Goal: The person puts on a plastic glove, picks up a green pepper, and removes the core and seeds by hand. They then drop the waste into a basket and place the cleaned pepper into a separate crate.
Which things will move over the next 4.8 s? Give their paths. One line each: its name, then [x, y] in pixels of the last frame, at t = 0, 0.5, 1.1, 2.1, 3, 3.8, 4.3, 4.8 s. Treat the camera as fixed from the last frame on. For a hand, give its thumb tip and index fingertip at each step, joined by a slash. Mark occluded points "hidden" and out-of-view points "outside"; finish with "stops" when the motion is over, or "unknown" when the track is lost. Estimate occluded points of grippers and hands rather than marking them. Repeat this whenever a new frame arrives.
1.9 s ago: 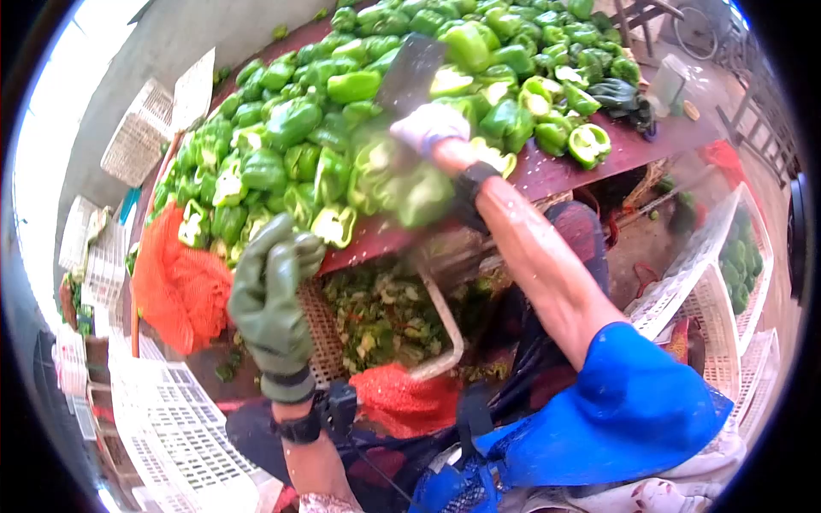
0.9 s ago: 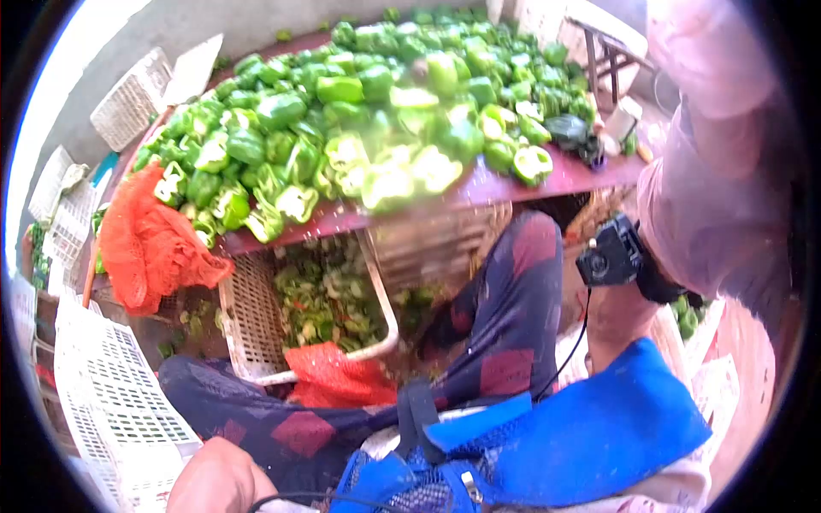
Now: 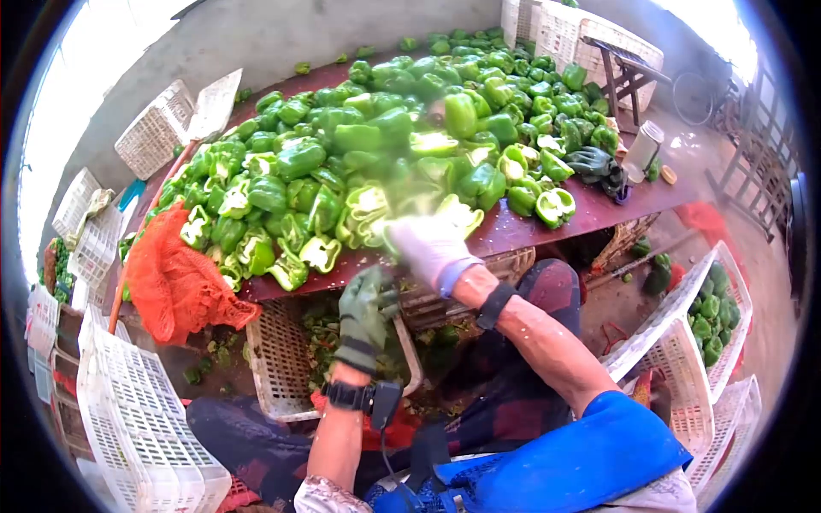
green pepper half: [458, 218] [373, 271] [337, 288] [341, 283] [339, 285] [344, 275] [346, 286] [320, 326]
large green pepper half: [434, 144] [434, 144] [434, 144] [434, 144] [389, 106] [315, 183] stops
large light green pepper: [459, 114] [459, 114] [459, 114] [459, 114] [459, 114] [451, 106] [411, 135] hidden
left hand: [369, 272]/[385, 272] [345, 249]/[376, 243] [305, 275]/[335, 269] [312, 274]/[340, 266] [311, 275]/[341, 267] [314, 267]/[339, 262] [313, 272]/[340, 264] [288, 322]/[311, 304]
right hand: [406, 239]/[404, 237] [386, 285]/[384, 267] [418, 111]/[428, 116] [399, 120]/[392, 99] [408, 88]/[395, 91] [446, 118]/[457, 92] [449, 137]/[425, 99] [354, 150]/[335, 117]

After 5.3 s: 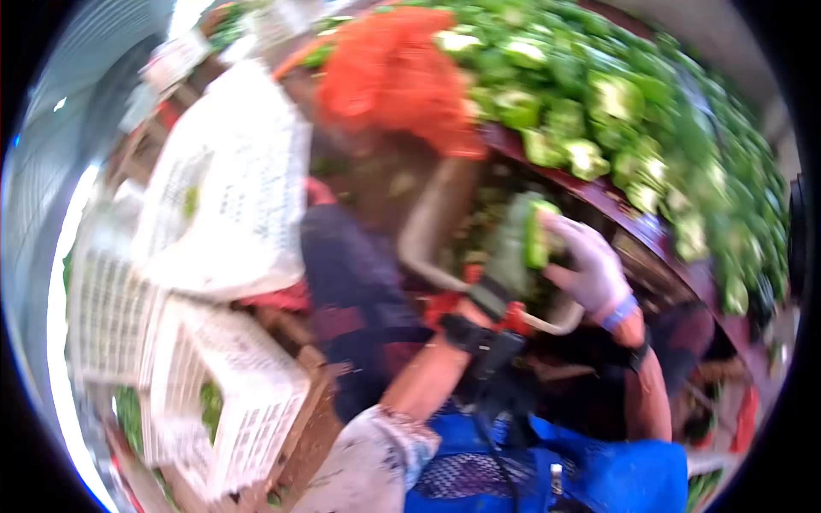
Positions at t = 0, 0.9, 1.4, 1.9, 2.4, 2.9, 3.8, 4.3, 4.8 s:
green pepper half: [540, 235] [494, 286] [504, 280] [492, 281] [500, 264] [497, 249] [518, 271] [533, 262] [515, 261]
left hand: [544, 230]/[547, 212] [518, 268]/[514, 238] [513, 265]/[514, 245] [492, 255]/[503, 246] [506, 241]/[511, 238] [467, 213]/[495, 208] [511, 239]/[531, 227] [512, 230]/[517, 204] [482, 227]/[509, 205]
right hand: [554, 274]/[549, 218] [500, 316]/[484, 266] [502, 297]/[494, 270] [499, 295]/[495, 273] [515, 271]/[511, 264] [559, 228]/[563, 199] [541, 271]/[538, 272] [557, 235]/[522, 231] [530, 272]/[533, 216]

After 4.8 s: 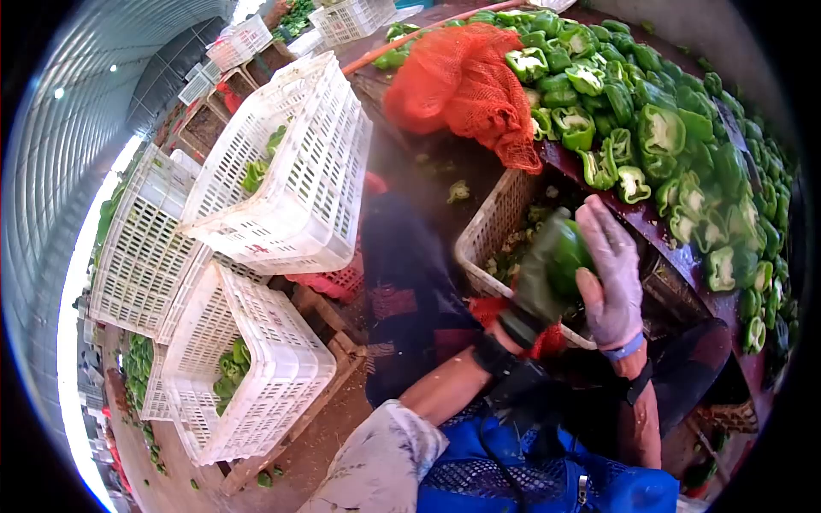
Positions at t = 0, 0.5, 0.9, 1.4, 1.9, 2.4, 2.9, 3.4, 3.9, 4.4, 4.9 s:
large green pepper half: [662, 131] [662, 131] [662, 131] [652, 156] [581, 221] [578, 246] [568, 254] [568, 231] [601, 234] [602, 226] [595, 218]
left hand: [542, 228]/[566, 213] [247, 105]/[239, 93] [622, 189]/[623, 176] [640, 117]/[641, 127] [596, 203]/[600, 195] [590, 242]/[593, 223] [576, 245]/[578, 234] [553, 204]/[575, 203] [558, 202]/[584, 201] [586, 215]/[592, 200] [546, 181]/[571, 170]
right hand: [582, 270]/[589, 219] [663, 248]/[666, 246] [682, 159]/[699, 143] [672, 140]/[665, 122] [600, 243]/[605, 196] [577, 261]/[586, 229] [578, 260]/[582, 244] [601, 238]/[607, 212] [637, 222]/[612, 208] [595, 250]/[625, 186] [603, 238]/[638, 184]

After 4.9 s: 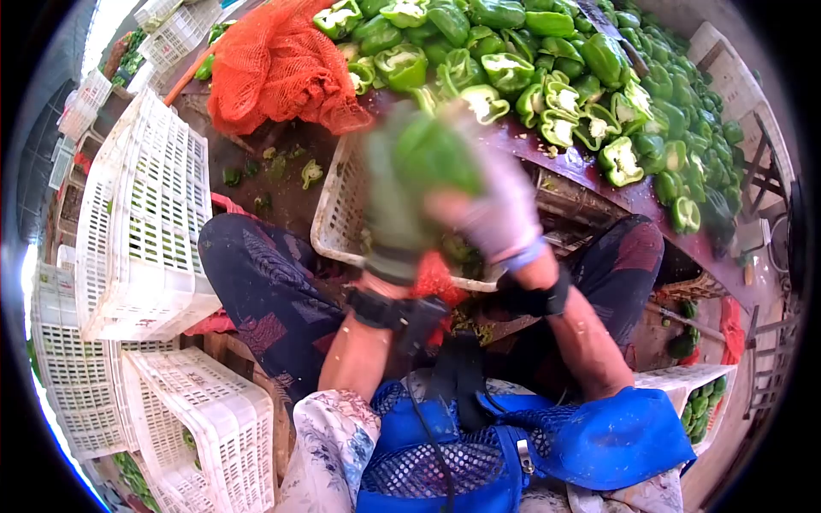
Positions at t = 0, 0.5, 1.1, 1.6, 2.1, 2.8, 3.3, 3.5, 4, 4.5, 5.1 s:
cleaver with wooden handle: [603, 24] [603, 24] [603, 24] [603, 24] [603, 24] [603, 24] [603, 24] [603, 24] [603, 24] [603, 24] [690, 71]
large green pepper half: [436, 160] [528, 151] [462, 192] [62, 214] hidden hidden hidden hidden hidden hidden hidden
large light green pepper: [605, 59] [605, 59] [605, 59] [605, 59] [609, 58] [484, 131] [419, 191] [403, 186] [411, 167] [445, 172] [467, 189]
light green pepper half: hidden hidden hidden hidden hidden hidden [504, 103] [529, 28] [532, 44] stops
left hand: [356, 143]/[393, 115] [326, 139]/[376, 108] [458, 187]/[438, 128] [63, 195]/[52, 195] [486, 82]/[491, 81] [469, 142]/[471, 113] [376, 195]/[404, 149] [355, 192]/[389, 152] [364, 152]/[422, 131] [416, 163]/[441, 148] [483, 215]/[464, 140]
right hand: [441, 187]/[473, 103] [581, 134]/[497, 122] [517, 156]/[443, 169] [608, 89]/[607, 80] [608, 61]/[627, 53] [495, 155]/[518, 85] [529, 92]/[499, 78] [515, 47]/[552, 3] [634, 81]/[641, 80] [623, 52]/[631, 59] [685, 133]/[667, 120]

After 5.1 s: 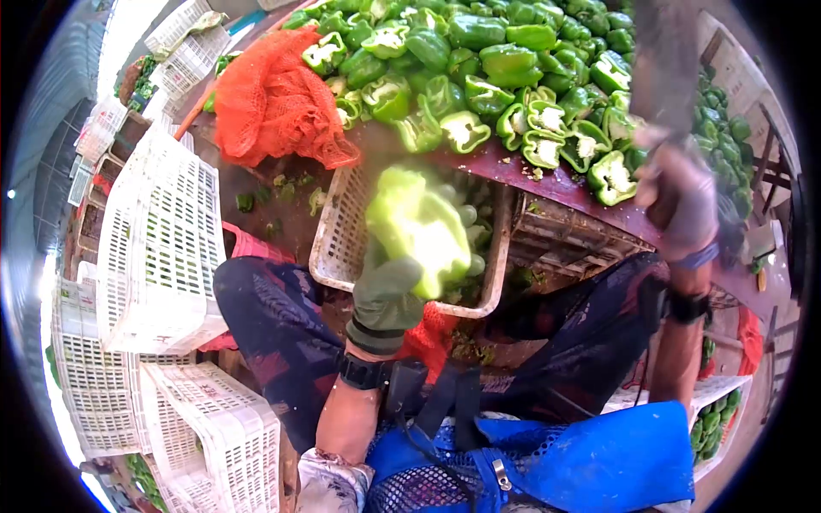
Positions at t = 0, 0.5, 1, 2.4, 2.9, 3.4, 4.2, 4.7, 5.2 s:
cleaver with wooden handle: [667, 71] [633, 183] [460, 323] [639, 104] [629, 89] [500, 138] [614, 76] stops
large light green pepper: [418, 231] [434, 216] [460, 231] [570, 94] [557, 103] [549, 101] [484, 168] [431, 248] [421, 275]
left hand: [417, 261]/[416, 182] [488, 268]/[401, 163] [407, 350]/[426, 264] [559, 84]/[563, 64] [535, 108]/[543, 81] [533, 156]/[520, 139] [477, 142]/[498, 126] [421, 220]/[428, 200] [440, 279]/[431, 239]
right hand: [666, 145]/[647, 132] [592, 282]/[598, 260] [585, 300]/[569, 263] [649, 158]/[646, 155] [653, 163]/[657, 156] [621, 186]/[620, 150] [527, 161]/[524, 120] [438, 278]/[421, 228] [420, 280]/[425, 263]

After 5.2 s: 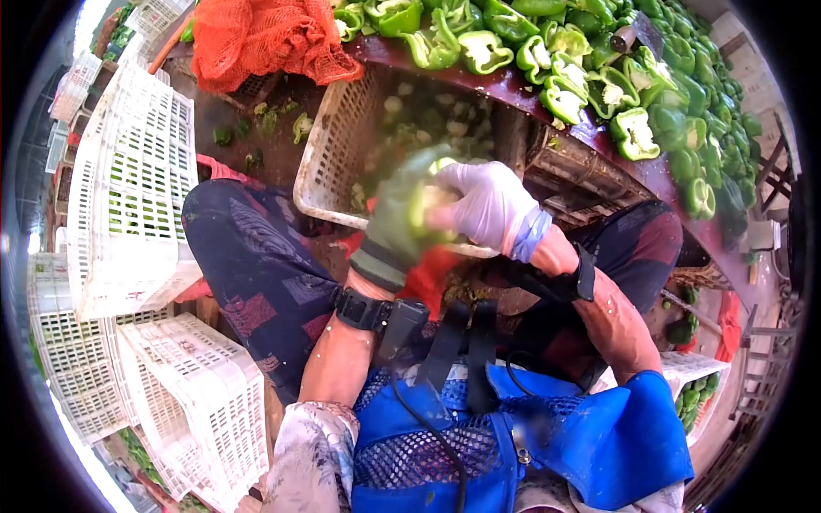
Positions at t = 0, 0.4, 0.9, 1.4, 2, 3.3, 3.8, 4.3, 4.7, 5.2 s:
large light green pepper: [432, 205] [405, 176] [457, 121] hidden hidden hidden hidden hidden hidden hidden
small green pepper half: [562, 101] [562, 101] [562, 101] [562, 97] [553, 79] hidden [457, 170] [461, 196] [455, 206] [434, 194]
left hand: [456, 210]/[449, 163] [378, 141]/[398, 126] [415, 129]/[429, 105] [55, 171]/[44, 162] [548, 84]/[540, 63] [429, 112]/[456, 117] [460, 135]/[469, 144] [486, 161]/[499, 158] [476, 201]/[488, 172] [436, 159]/[443, 171]
right hand: [433, 211]/[438, 191] [507, 130]/[509, 76] [480, 141]/[484, 132] [562, 113]/[574, 102] [563, 101]/[579, 59] [475, 160]/[439, 127] [457, 203]/[456, 157] [457, 223]/[479, 195] [462, 230]/[470, 211] [459, 177]/[480, 168]

